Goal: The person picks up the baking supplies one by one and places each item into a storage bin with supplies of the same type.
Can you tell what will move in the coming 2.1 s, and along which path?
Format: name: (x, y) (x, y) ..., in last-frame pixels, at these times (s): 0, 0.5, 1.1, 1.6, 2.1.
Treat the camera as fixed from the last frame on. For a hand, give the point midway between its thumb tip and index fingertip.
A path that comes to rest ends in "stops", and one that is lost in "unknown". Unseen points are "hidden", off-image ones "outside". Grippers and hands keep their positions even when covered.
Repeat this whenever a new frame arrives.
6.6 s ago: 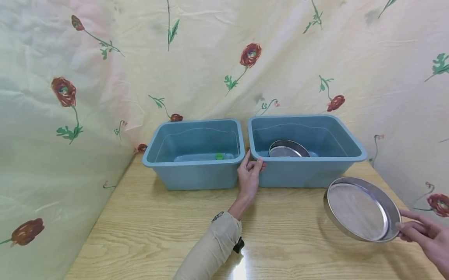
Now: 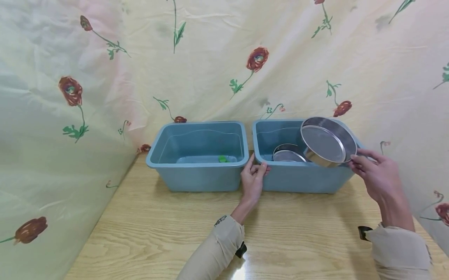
round metal flour sieve: (329, 142) (325, 139) (318, 136) (304, 152) (304, 152)
right hand: (359, 154) (355, 151) (348, 146) (345, 145) (346, 151)

